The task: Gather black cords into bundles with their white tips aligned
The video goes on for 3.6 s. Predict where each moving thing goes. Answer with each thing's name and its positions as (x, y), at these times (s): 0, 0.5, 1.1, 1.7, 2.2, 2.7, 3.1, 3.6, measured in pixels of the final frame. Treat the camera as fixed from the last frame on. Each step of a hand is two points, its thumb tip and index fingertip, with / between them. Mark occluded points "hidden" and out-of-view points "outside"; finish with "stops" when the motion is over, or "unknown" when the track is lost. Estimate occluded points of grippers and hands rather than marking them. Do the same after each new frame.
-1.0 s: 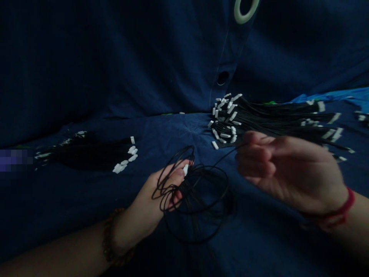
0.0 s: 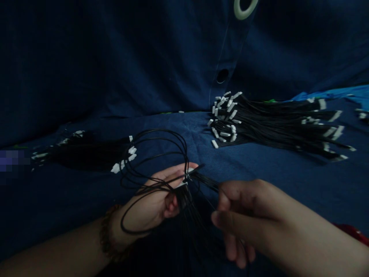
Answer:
looped black cord bundle with white tips: (182, 191) (180, 191) (181, 191) (181, 192) (183, 194) (199, 206) (192, 197) (197, 202)
left hand: (190, 174)/(195, 167) (189, 173)/(195, 167) (188, 173)/(193, 167) (192, 175)/(197, 165) (192, 174)/(197, 169) (193, 181)/(197, 176) (192, 176)/(196, 170) (192, 175)/(197, 170)
right hand: (210, 215)/(220, 233) (210, 211)/(217, 227) (208, 209)/(216, 229) (209, 206)/(217, 225) (211, 206)/(216, 222) (213, 195)/(212, 206) (227, 194)/(223, 195) (195, 217)/(188, 226)

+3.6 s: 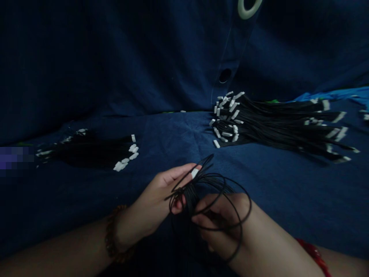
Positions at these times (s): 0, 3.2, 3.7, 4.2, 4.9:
looped black cord bundle with white tips: (199, 200) (185, 197) (199, 203) stops
right hand: (197, 215)/(190, 223) (218, 200)/(225, 231) (213, 196)/(217, 213) (228, 188)/(235, 196) (237, 236)/(226, 251)

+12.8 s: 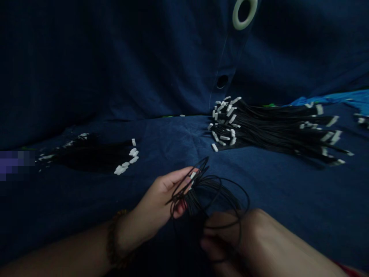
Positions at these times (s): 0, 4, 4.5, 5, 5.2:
looped black cord bundle with white tips: (201, 202) (197, 216) (201, 216) (203, 217) (207, 219)
left hand: (195, 180)/(199, 173) (194, 189)/(202, 179) (196, 189)/(203, 181) (196, 191)/(205, 184) (200, 192)/(208, 187)

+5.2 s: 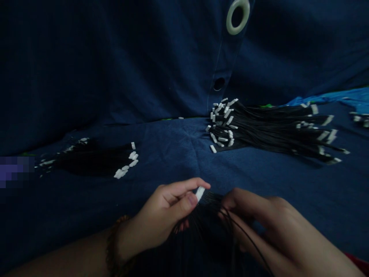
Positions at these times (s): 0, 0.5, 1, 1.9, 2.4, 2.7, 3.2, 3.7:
looped black cord bundle with white tips: (205, 220) (196, 203) (196, 201) (198, 200) (197, 202) (198, 203) (199, 203) (196, 205)
left hand: (197, 193)/(206, 188) (197, 185)/(199, 177) (194, 181)/(196, 173) (192, 177)/(193, 169) (190, 175)/(192, 169) stops
right hand: (222, 214)/(226, 230) (226, 188)/(225, 195) (226, 241)/(217, 252) (198, 211)/(190, 217) (193, 208)/(194, 207) (204, 212)/(202, 220) (196, 220)/(188, 223) (193, 211)/(188, 228)

